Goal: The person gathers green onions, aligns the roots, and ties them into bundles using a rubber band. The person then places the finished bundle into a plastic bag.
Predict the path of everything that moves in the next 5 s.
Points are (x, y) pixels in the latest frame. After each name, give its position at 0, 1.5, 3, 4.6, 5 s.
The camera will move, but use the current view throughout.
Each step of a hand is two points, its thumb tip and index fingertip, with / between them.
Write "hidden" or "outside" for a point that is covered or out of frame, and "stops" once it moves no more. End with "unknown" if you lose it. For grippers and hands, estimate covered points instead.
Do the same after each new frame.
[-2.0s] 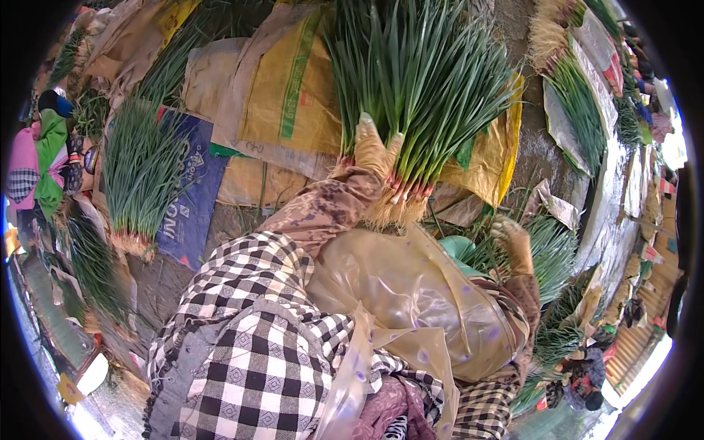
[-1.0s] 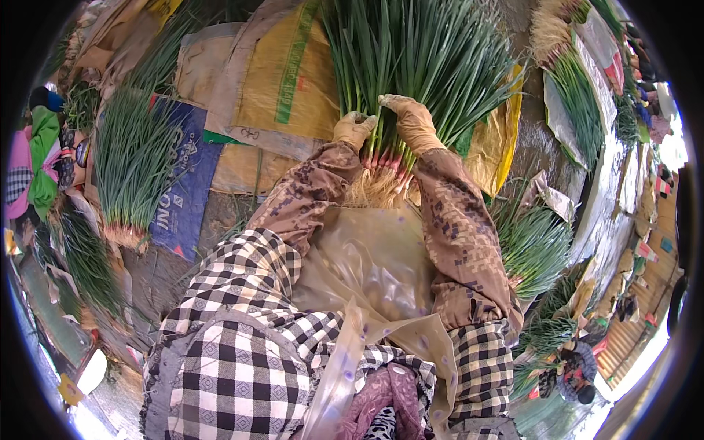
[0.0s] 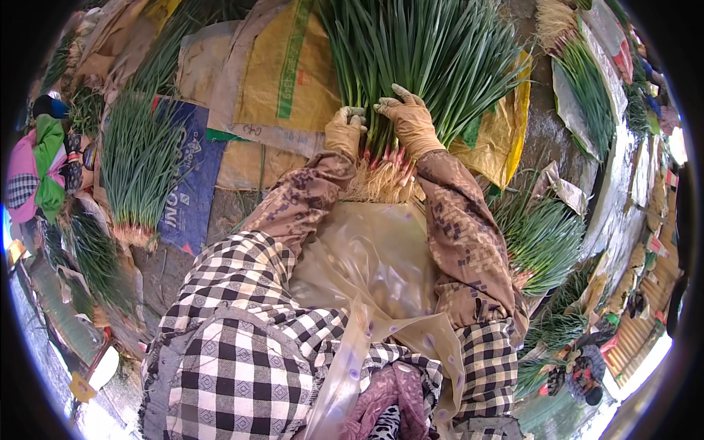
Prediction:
large bunch of green onions: (409, 77) (404, 72) (415, 72) (459, 85) (459, 85)
left hand: (361, 116)/(364, 113) (370, 127)/(366, 121) (371, 78)/(369, 75) (405, 104)/(431, 91) (402, 222)/(401, 221)
right hand: (381, 110)/(378, 102) (382, 115)/(380, 97) (384, 119)/(373, 113) (456, 127)/(460, 131) (466, 173)/(462, 174)

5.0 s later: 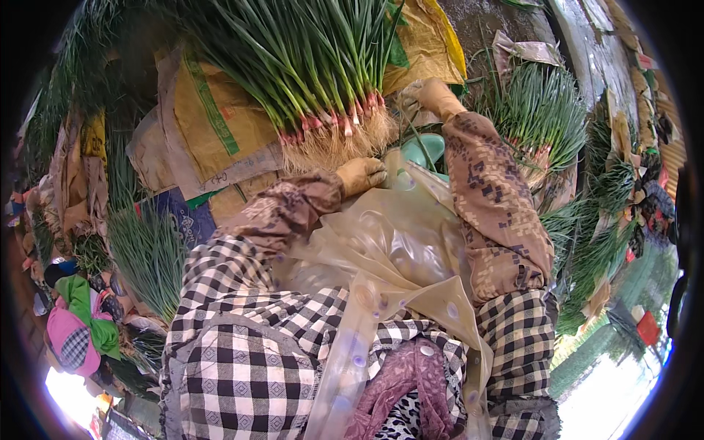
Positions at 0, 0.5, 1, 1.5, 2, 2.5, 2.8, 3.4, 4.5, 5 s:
small bunch of green onions: hidden hidden hidden hidden hidden (495, 100) (540, 122) (467, 88) (531, 120) (501, 114)
left hand: (381, 171)/(381, 171) (348, 137)/(350, 134) (402, 65)/(404, 66) (477, 118)/(477, 119) (474, 102)/(469, 97) (493, 121)/(473, 109) (545, 137)/(539, 135) (465, 100)/(462, 96) (543, 140)/(536, 140) (510, 131)/(505, 132)
right hand: (406, 88)/(405, 92) (577, 112)/(571, 95) (591, 229)/(590, 218) (510, 174)/(509, 165) (429, 182)/(427, 181) (486, 139)/(487, 140) (543, 158)/(551, 156) (505, 178)/(509, 174) (550, 159)/(546, 154) (533, 171)/(537, 171)

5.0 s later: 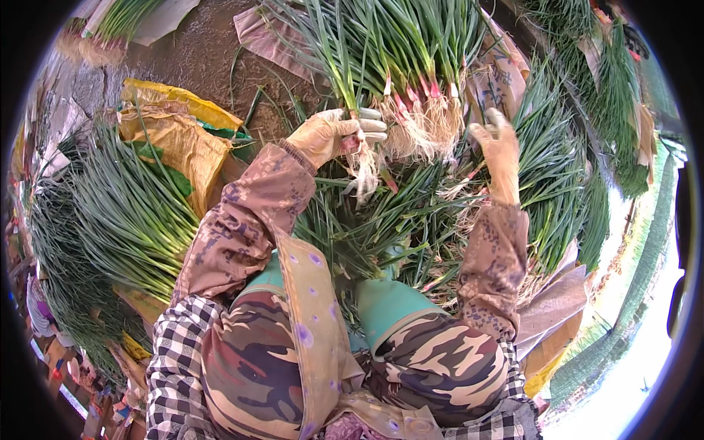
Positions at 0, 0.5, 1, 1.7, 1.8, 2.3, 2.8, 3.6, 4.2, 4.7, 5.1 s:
small bunch of green onions: (349, 93) (362, 113) (345, 112) (349, 122) (330, 105) (330, 114) (352, 131) (311, 93) (337, 98) (315, 108) (337, 114)
left hand: (360, 122)/(373, 114) (372, 156)/(381, 158) (359, 132)/(364, 141) (359, 147)/(373, 140) (354, 136)/(369, 123) (350, 132)/(368, 132) (366, 159)/(367, 158) (316, 111)/(338, 106) (339, 112)/(367, 115) (320, 125)/(338, 124) (341, 145)/(345, 146)
right hand: (474, 121)/(484, 110) (366, 128)/(365, 131) (408, 141)/(400, 148) (383, 176)/(376, 170) (407, 159)/(401, 154) (369, 167)/(371, 159) (363, 152)/(368, 146) (339, 272)/(341, 266) (353, 165)/(353, 146) (353, 276)/(353, 269) (351, 154)/(352, 147)

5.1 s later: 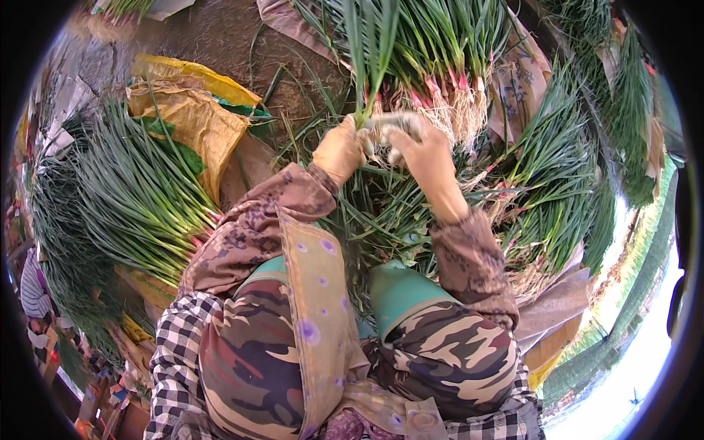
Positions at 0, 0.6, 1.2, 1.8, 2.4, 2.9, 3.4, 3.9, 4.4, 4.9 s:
small bunch of green onions: (364, 97) (370, 105) (336, 82) (337, 108) (339, 114) (336, 124) (268, 92) (306, 107) (330, 124) (326, 127)
left hand: (366, 128)/(370, 130) (371, 131)/(379, 125) (375, 90)/(392, 90) (352, 127)/(369, 133) (357, 134)/(366, 145) (352, 141)/(354, 154) (275, 102)/(323, 98) (334, 116)/(349, 118) (357, 147)/(356, 154) (344, 149)/(356, 152)
right hand: (379, 138)/(380, 131) (401, 127)/(404, 127) (427, 100)/(440, 93) (382, 109)/(371, 107) (381, 163)/(383, 161) (354, 165)/(355, 154) (367, 186)/(377, 186) (366, 138)/(370, 139) (358, 131)/(359, 134) (363, 159)/(363, 162)

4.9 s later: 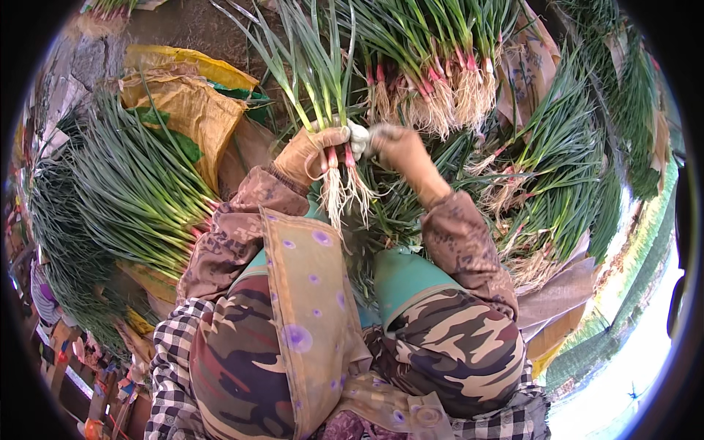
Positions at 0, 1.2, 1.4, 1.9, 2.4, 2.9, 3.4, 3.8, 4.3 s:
small bunch of green onions: (326, 108) (201, 37) (202, 25) (333, 74) (342, 97) (321, 81) (312, 82) (328, 64) (341, 97)
left hand: (345, 131)/(358, 133) (230, 39)/(241, 36) (233, 19)/(253, 12) (372, 90)/(384, 89) (380, 117)/(382, 124) (355, 96)/(364, 95) (346, 92)/(354, 92) (369, 85)/(359, 85) (365, 117)/(365, 118)
right hand: (366, 141)/(366, 144) (378, 238)/(379, 228) (412, 149)/(414, 129) (426, 116)/(417, 119) (384, 125)/(384, 120) (525, 147)/(539, 147) (412, 137)/(413, 135) (512, 159)/(527, 148) (374, 101)/(372, 96)

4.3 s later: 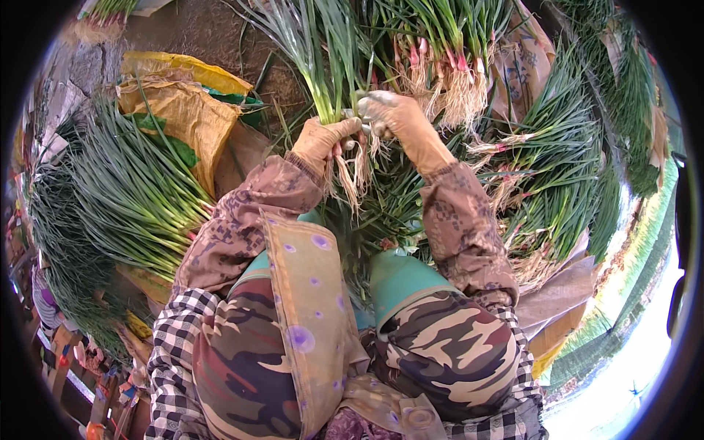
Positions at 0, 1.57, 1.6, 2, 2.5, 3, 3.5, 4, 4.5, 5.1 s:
small bunch of green onions: (332, 101) (346, 117) (343, 116) (302, 86) (323, 96) (336, 110) (327, 106) (322, 56) (361, 74) (353, 100)
left hand: (356, 120)/(357, 121) (369, 149)/(372, 146) (365, 142)/(372, 138) (337, 93)/(348, 89) (351, 112)/(362, 117) (363, 136)/(359, 145) (355, 128)/(372, 123) (369, 69)/(385, 63) (394, 95)/(396, 100) (372, 124)/(387, 123)
right hand: (365, 104)/(364, 99) (375, 124)/(380, 119) (401, 121)/(401, 118) (450, 125)/(457, 115) (352, 158)/(351, 148) (363, 121)/(371, 122) (387, 167)/(392, 166) (460, 81)/(474, 68) (396, 128)/(410, 112) (386, 99)/(381, 96)

